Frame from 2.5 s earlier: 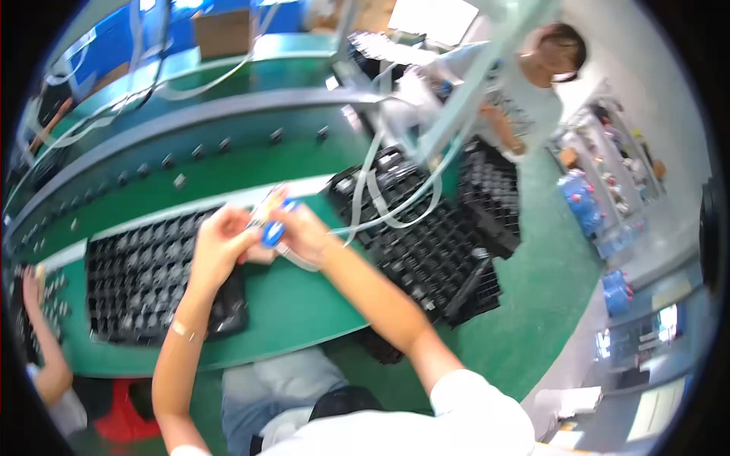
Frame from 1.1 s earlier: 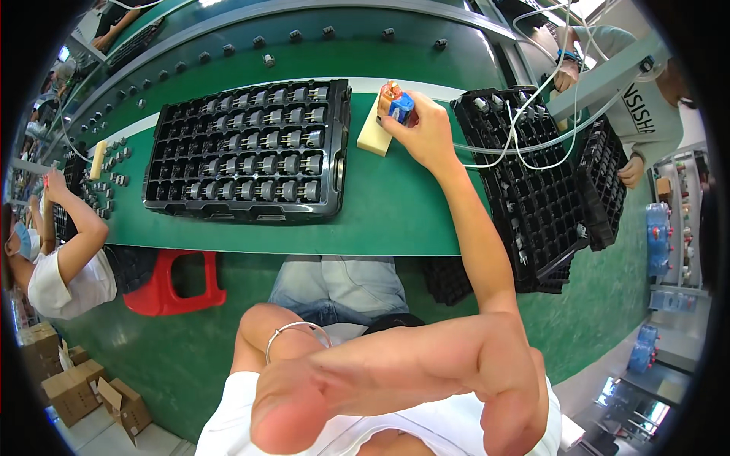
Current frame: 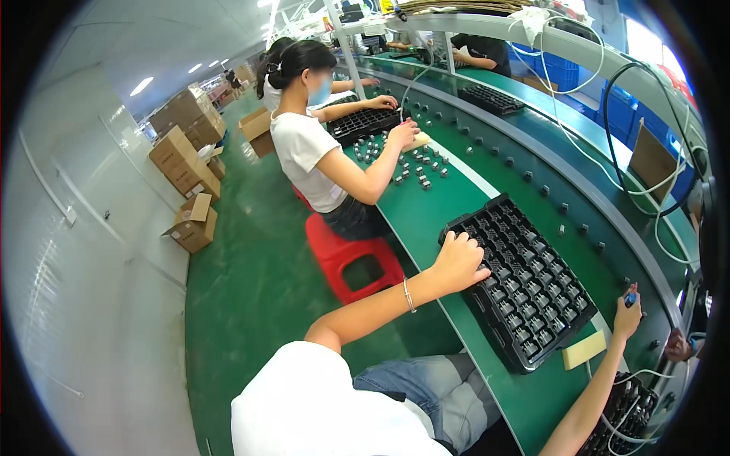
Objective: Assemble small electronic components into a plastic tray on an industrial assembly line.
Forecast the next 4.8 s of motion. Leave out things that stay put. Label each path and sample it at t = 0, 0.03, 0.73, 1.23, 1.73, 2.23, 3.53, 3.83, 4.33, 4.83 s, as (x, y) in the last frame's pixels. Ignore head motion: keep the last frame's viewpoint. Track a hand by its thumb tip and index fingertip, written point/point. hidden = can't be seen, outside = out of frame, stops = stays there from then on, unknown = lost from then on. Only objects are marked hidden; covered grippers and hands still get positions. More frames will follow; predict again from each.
blue and cream wired tester: (631, 296) (632, 298) (626, 344) (619, 351) (618, 353) (612, 355) (593, 351) stops
gray plug adapter: (625, 282) (626, 282) (616, 299) (616, 299) (616, 299) (616, 299) hidden hidden hidden hidden
gray plug adapter: hidden hidden hidden hidden hidden (483, 265) (575, 349) (578, 346) stops
left hand: (488, 274)/(473, 262) (489, 272)/(473, 260) (486, 272)/(472, 263) (485, 272)/(473, 262) (488, 270)/(482, 254) (487, 271)/(472, 259) (565, 361)/(579, 338) (570, 363)/(579, 338) (571, 345)/(581, 334) (574, 350)/(581, 337)
right hand: (625, 299)/(636, 292) (625, 299)/(635, 292) (624, 332)/(631, 327) (616, 341)/(624, 334) (612, 343)/(620, 333) (608, 344)/(618, 333) (600, 345)/(587, 335) stops

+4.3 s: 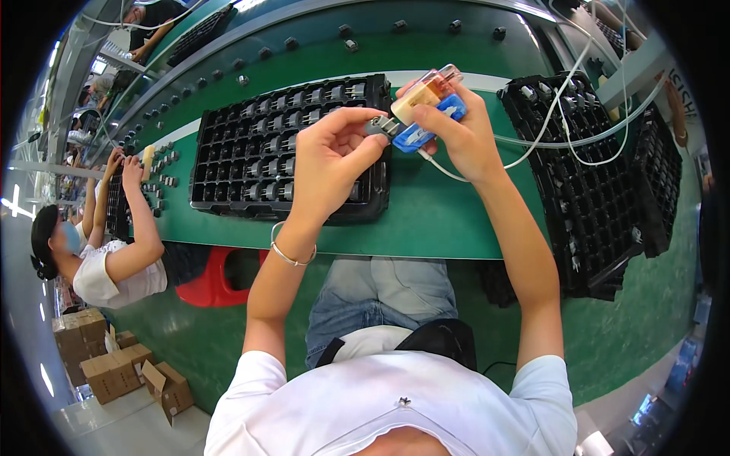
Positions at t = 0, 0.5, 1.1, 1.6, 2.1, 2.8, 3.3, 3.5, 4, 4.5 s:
blue and cream wired tester: (427, 109) (424, 111) (423, 112) (457, 88) (450, 102) (442, 100) (443, 101) (442, 101) (442, 98) (429, 88)
gray plug adapter: (389, 127) (389, 129) (394, 128) (426, 98) hidden hidden hidden hidden hidden hidden
gray plug adapter: hidden hidden hidden hidden (249, 194) (249, 194) (249, 194) (249, 194) (249, 194) (232, 192)
left hand: (383, 140)/(381, 118) (391, 141)/(385, 121) (396, 136)/(386, 125) (350, 148)/(326, 136) (257, 185)/(236, 199) (252, 186)/(237, 196) (254, 184)/(239, 193) (253, 185)/(239, 193) (252, 187)/(238, 194) (242, 185)/(229, 193)
right hand: (412, 112)/(400, 99) (414, 109)/(397, 102) (416, 106)/(395, 109) (442, 87)/(440, 81) (433, 109)/(448, 86) (426, 113)/(441, 96) (430, 112)/(444, 99) (430, 112)/(444, 101) (429, 112)/(442, 93) (417, 101)/(432, 87)

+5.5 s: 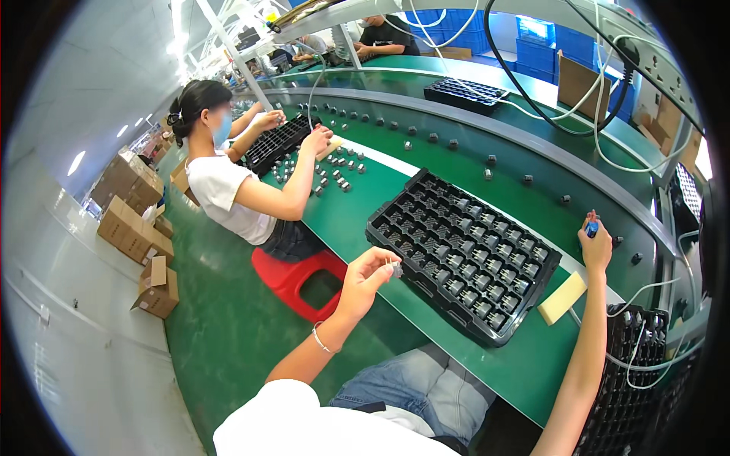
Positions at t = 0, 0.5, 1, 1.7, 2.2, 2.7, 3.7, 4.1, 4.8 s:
blue and cream wired tester: (592, 225) (582, 240) (559, 305) (562, 312) (578, 307) (585, 300) stops
gray plug adapter: (395, 269) (463, 279) (536, 311) (542, 314) (558, 310) hidden hidden hidden hidden
left hand: (391, 266)/(399, 261) (458, 269)/(472, 272) (534, 317)/(529, 310) (543, 314)/(536, 307) (544, 323)/(539, 303) (420, 239)/(403, 228) (422, 248)/(409, 241) (393, 228)/(392, 227) (448, 246)/(429, 237)
right hand: (585, 228)/(592, 224) (573, 233)/(575, 230) (554, 305)/(553, 289) (556, 312)/(553, 297) (576, 310)/(577, 290) (573, 299)/(590, 283) (575, 302)/(585, 293) (572, 296)/(585, 288) (571, 305)/(586, 294)

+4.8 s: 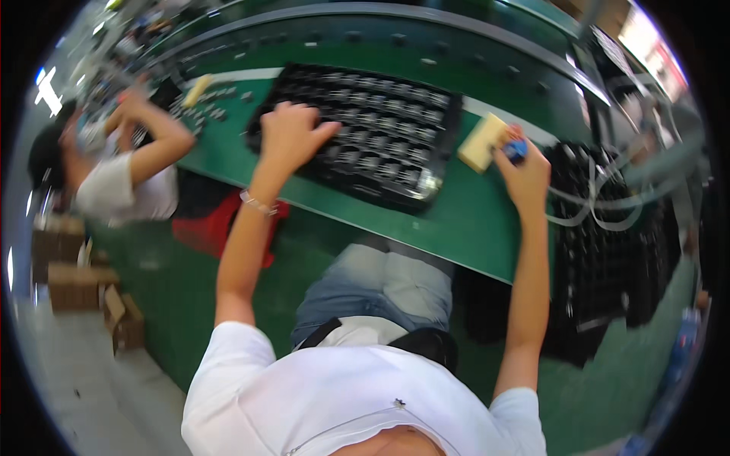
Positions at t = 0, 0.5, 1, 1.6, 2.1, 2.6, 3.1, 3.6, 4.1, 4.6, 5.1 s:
blue and cream wired tester: (514, 146) (505, 137) (499, 135) (496, 129) (492, 74) (488, 99) (489, 145) (494, 148) (501, 144) (504, 145) (497, 138)
gray plug adapter: hidden hidden hidden hidden (480, 56) (462, 64) (462, 64) (462, 64) (462, 64) (462, 64) hidden
gray plug adapter: hidden (331, 117) (373, 130) (368, 131) (383, 139) (400, 134) (462, 153) (472, 153) (477, 148) hidden hidden
left hand: (334, 127)/(311, 126) (335, 122)/(325, 114) (375, 135)/(374, 123) (370, 138)/(371, 127) (390, 146)/(387, 134) (402, 142)/(404, 125) (461, 162)/(457, 147) (473, 163)/(464, 146) (432, 155)/(428, 128) (304, 111)/(295, 107) (341, 92)/(317, 94)
right hand: (497, 150)/(510, 138) (490, 145)/(506, 135) (485, 145)/(502, 133) (482, 137)/(496, 119) (486, 82)/(495, 76) (477, 91)/(472, 96) (482, 140)/(473, 132) (488, 144)/(477, 137) (491, 144)/(490, 134) (490, 149)/(505, 134) (483, 148)/(500, 131)

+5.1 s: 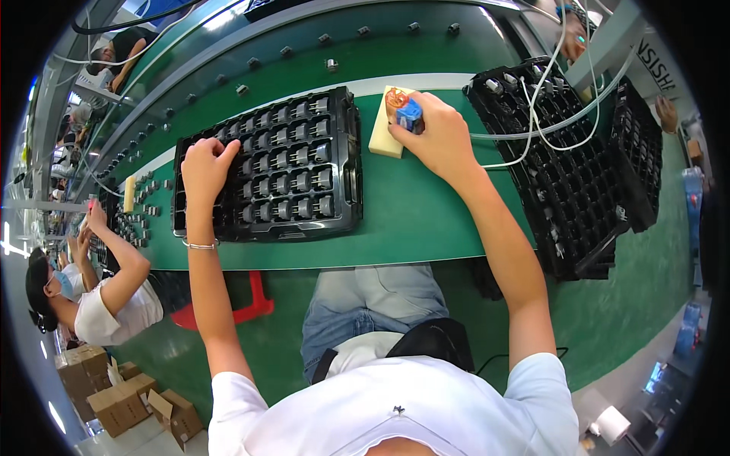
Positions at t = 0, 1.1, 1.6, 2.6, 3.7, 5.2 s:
blue and cream wired tester: (405, 109) (428, 60) (389, 33) (385, 126) (382, 128) (420, 100)
gray plug adapter: hidden (319, 152) (306, 153) (358, 143) (359, 149) (396, 111)
left hand: (236, 141)/(218, 154) (323, 157)/(320, 145) (311, 155)/(311, 144) (359, 151)/(349, 141) (361, 160)/(349, 152) (109, 413)/(84, 364)
right hand: (394, 129)/(406, 100) (414, 70)/(421, 51) (385, 43)/(396, 34) (374, 117)/(366, 119) (372, 131)/(365, 118) (408, 102)/(415, 80)

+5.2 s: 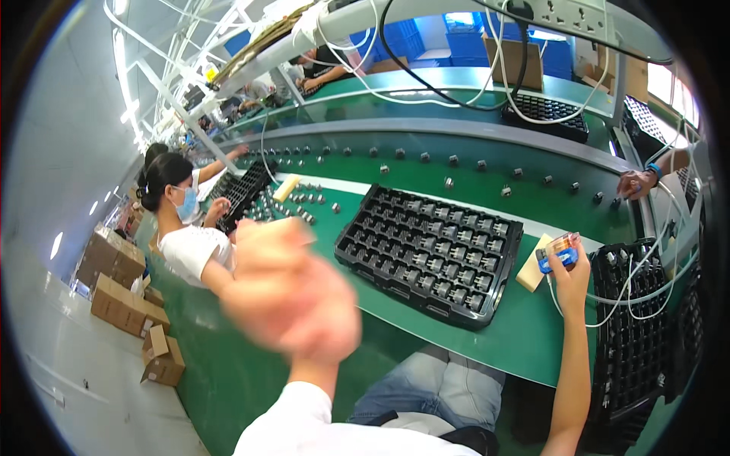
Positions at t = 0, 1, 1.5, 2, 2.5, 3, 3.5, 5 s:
blue and cream wired tester: (560, 253) (553, 267) (551, 256) (551, 254) (549, 254) (562, 261) (556, 258) (547, 177)
left hand: (322, 337)/(306, 287) (212, 395)/(201, 380) unknown
right hand: (553, 252)/(562, 236) (539, 266)/(555, 249) (539, 262)/(553, 247) (538, 263)/(554, 246) (537, 263)/(551, 247) (545, 263)/(558, 250) (543, 265)/(557, 252) (537, 176)/(544, 161)

